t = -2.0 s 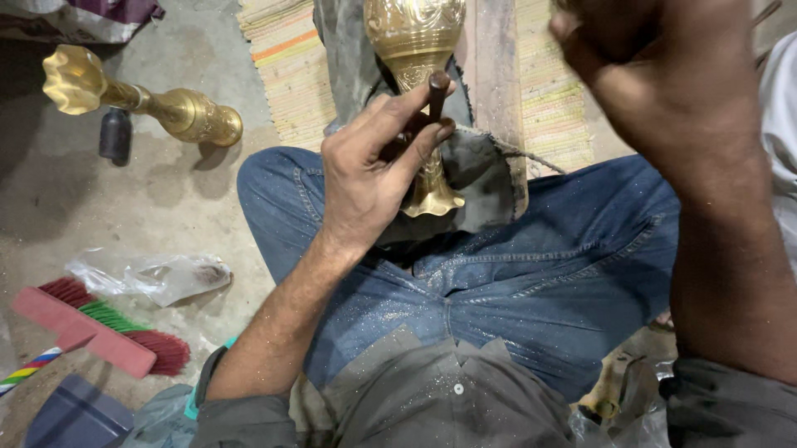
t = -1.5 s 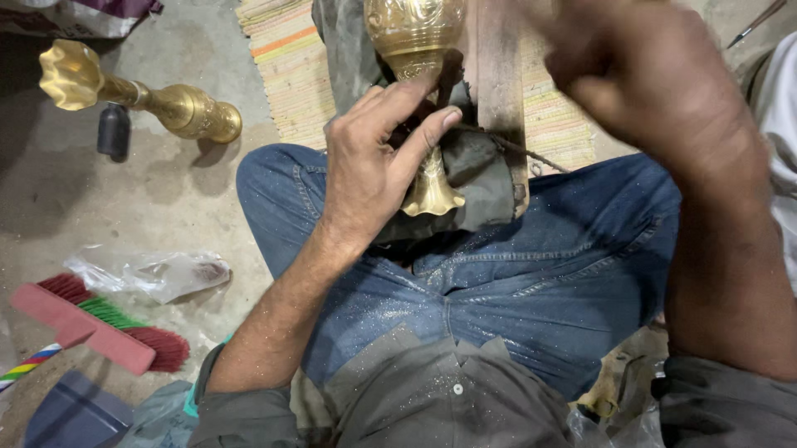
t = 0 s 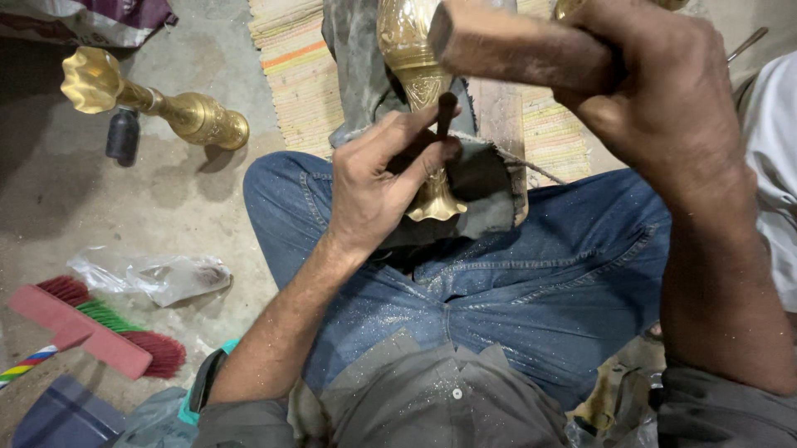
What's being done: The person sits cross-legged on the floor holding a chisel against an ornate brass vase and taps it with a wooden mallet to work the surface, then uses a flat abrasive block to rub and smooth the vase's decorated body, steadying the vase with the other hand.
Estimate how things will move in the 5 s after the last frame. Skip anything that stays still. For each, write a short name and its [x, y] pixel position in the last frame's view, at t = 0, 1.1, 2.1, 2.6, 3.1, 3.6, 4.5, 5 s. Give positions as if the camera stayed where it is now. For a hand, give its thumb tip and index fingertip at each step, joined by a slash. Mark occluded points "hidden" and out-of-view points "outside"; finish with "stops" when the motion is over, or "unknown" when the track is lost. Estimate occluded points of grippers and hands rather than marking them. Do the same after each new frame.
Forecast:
wooden block mallet: [573, 59] [567, 85] [565, 78] [615, 40] [573, 69] [577, 87] [609, 70] [580, 94]
dark metal chisel: [443, 124] [380, 97] [454, 114] [453, 113] [448, 117] [448, 121] [437, 112] [456, 122]
left hand: [449, 153]/[442, 108] [396, 118]/[389, 80] [453, 143]/[463, 103] [451, 143]/[461, 101] [446, 143]/[455, 99] [445, 146]/[453, 103] [443, 138]/[449, 96] [457, 143]/[458, 101]
right hand: [557, 74]/[575, 39] [553, 103]/[579, 82] [571, 94]/[586, 65] [565, 79]/[597, 49] [585, 105]/[590, 86] [585, 105]/[611, 79] [583, 97]/[611, 69] [594, 113]/[612, 88]

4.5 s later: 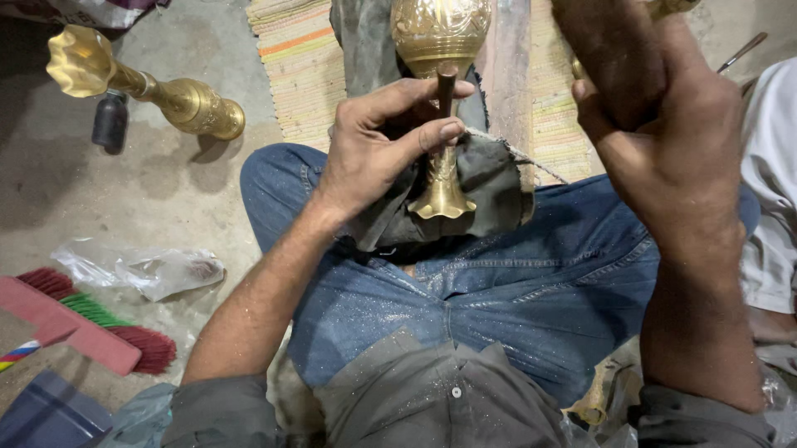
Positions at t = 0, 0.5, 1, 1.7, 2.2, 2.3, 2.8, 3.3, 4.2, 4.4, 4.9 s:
wooden block mallet: [623, 68] [588, 92] [583, 89] [566, 37] [567, 70] [570, 73] [574, 80] [589, 83] [585, 99] [587, 102] [585, 82]
dark metal chisel: [445, 106] [463, 117] [445, 123] [405, 98] [417, 138] [421, 145] [411, 164] [407, 169] [420, 147] [419, 152] [431, 130]
left hand: [450, 133]/[457, 90] [464, 138]/[466, 95] [439, 145]/[453, 105] [425, 118]/[414, 81] [434, 143]/[414, 105] [441, 149]/[428, 123] [437, 153]/[417, 123] [434, 150]/[416, 128] [440, 147]/[422, 127] [438, 149]/[421, 124] [440, 146]/[423, 112]
right hand: [594, 95]/[626, 67] [600, 112]/[621, 87] [580, 99]/[609, 75] [569, 67]/[586, 25] [563, 81]/[573, 40] [571, 75]/[573, 42] [595, 79]/[596, 59] [614, 72]/[616, 61] [607, 110]/[618, 80] [609, 103]/[617, 79] [617, 90]/[621, 74]

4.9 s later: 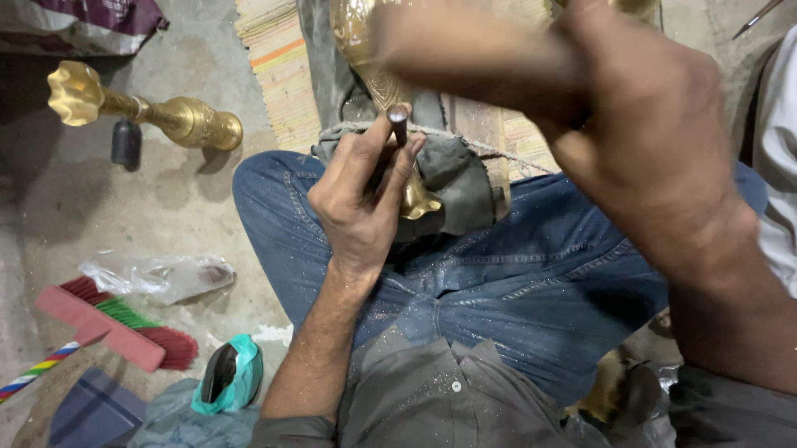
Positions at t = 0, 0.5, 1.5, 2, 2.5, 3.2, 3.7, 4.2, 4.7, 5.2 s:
wooden block mallet: [542, 72] [550, 92] [524, 70] [540, 40] [574, 28] [541, 63] [551, 76] [453, 227] [475, 209] [457, 200]
dark metal chisel: [400, 132] [388, 147] [407, 137] [417, 131] [422, 121] [415, 133] [401, 154] [279, 174] [341, 142] [359, 115]
engraved brass vase: [370, 65] [370, 65] [370, 65] [370, 65] [370, 65] [370, 65] [370, 65] [393, 64] [405, 59] [398, 59]
left hand: [412, 146]/[389, 115] [409, 147]/[389, 115] [408, 145]/[385, 127] [422, 144]/[409, 114] [425, 138]/[417, 102] [423, 139]/[407, 117] [416, 154]/[404, 129] [296, 172]/[284, 162] [357, 151]/[347, 129] [380, 133]/[371, 99]
right hand: [579, 77]/[573, 61] [567, 75]/[574, 53] [561, 48]/[559, 43] [554, 50]/[548, 15] [560, 41]/[554, 35] [549, 39]/[550, 31] [559, 65]/[568, 58] [456, 235]/[440, 197] [469, 221]/[463, 192] [454, 222]/[461, 180]

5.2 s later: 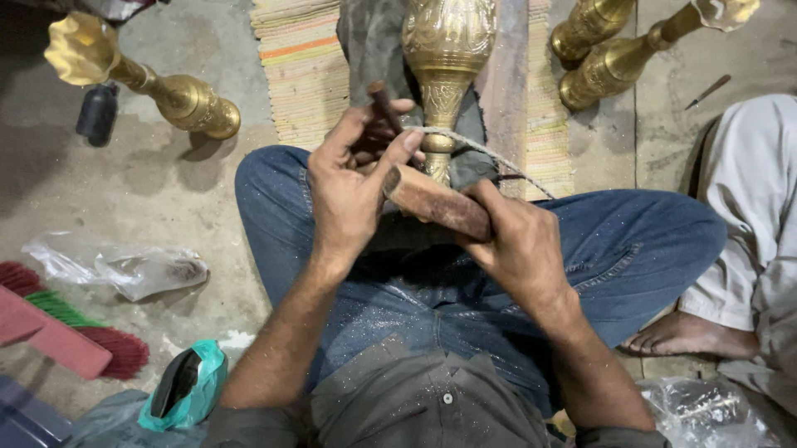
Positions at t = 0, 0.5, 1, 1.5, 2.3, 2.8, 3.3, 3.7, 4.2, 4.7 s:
wooden block mallet: [463, 215] [584, 130] [593, 109] [597, 94] [573, 118] [621, 109] [635, 101] [609, 107] [627, 103] [628, 107]
dark metal chisel: [392, 119] [475, 121] [479, 117] [486, 115] [483, 114] [481, 114] [483, 114] [487, 119] [487, 122] [479, 117]
left hand: [412, 139]/[405, 106] [474, 149]/[479, 102] [478, 143]/[485, 97] [484, 141]/[488, 98] [475, 141]/[480, 98] [476, 140]/[485, 96] [474, 145]/[482, 103] [484, 141]/[493, 96] [482, 148]/[489, 105] [471, 147]/[486, 106]
right hand: [457, 236]/[471, 197] [549, 157]/[592, 124] [568, 116]/[595, 102] [569, 126]/[594, 103] [560, 133]/[582, 118] [574, 138]/[603, 102] [588, 128]/[612, 120] [595, 141]/[599, 105] [574, 134]/[586, 127] [580, 133]/[612, 100]

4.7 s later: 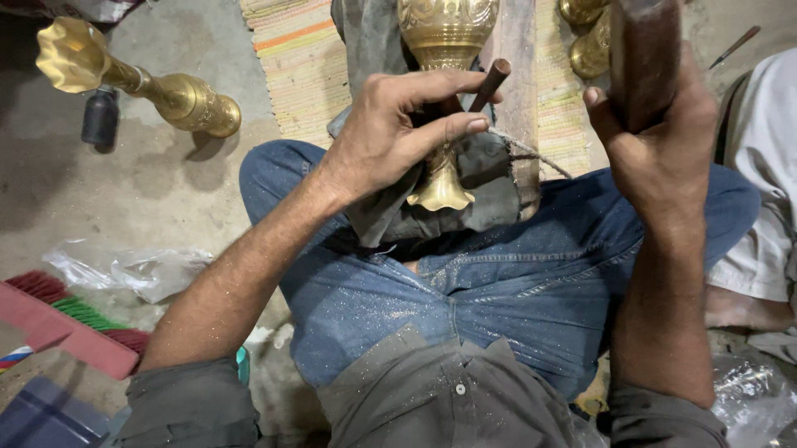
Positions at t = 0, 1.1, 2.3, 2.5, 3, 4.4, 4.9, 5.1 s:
wooden block mallet: [645, 72] [473, 206] [561, 102] [588, 84] [559, 95] [617, 78] [635, 81] [623, 91]
dark metal chisel: [483, 96] [459, 88] [499, 107] [504, 103] [501, 105] [501, 124] stops
left hand: [476, 128]/[490, 84] [460, 119]/[460, 76] [492, 134]/[492, 103] [496, 133]/[491, 103] [494, 135]/[494, 100] [495, 149]/[505, 111] stops
right hand: [592, 105]/[627, 65] [484, 215]/[480, 183] [543, 97]/[560, 93] [546, 97]/[562, 89] [538, 97]/[556, 95] [558, 102]/[572, 98] [567, 91]/[585, 93] [564, 93]/[578, 101]

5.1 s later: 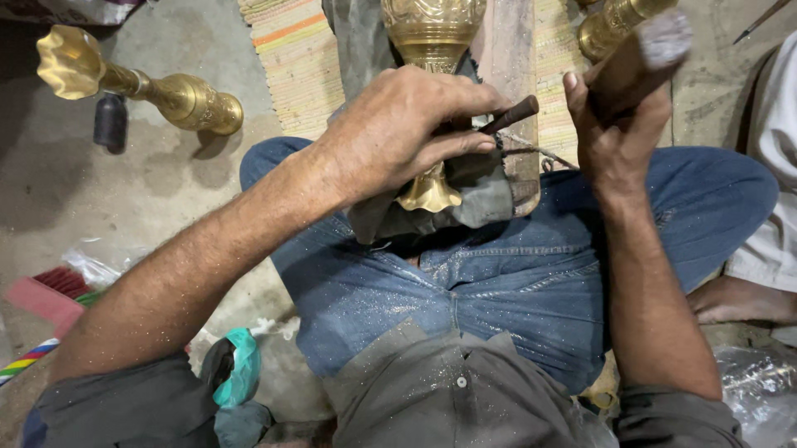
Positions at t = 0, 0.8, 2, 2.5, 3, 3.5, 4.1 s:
wooden block mallet: [631, 75] [647, 66] [654, 95] [670, 94] [606, 139] [617, 130] [677, 114]
dark metal chisel: [501, 122] [500, 127] [501, 138] [498, 142] [485, 152] [481, 150] [469, 149]
left hand: [490, 147]/[500, 106] [488, 155]/[504, 110] [488, 166]/[513, 122] [481, 167]/[511, 124] [472, 178]/[502, 142] [473, 175]/[503, 134] [453, 170]/[483, 134]
right hand: [569, 79]/[585, 86] [577, 87]/[597, 85] [608, 100]/[627, 94] [598, 96]/[627, 96] [604, 106]/[627, 108] [614, 125]/[627, 117] [600, 107]/[624, 105]

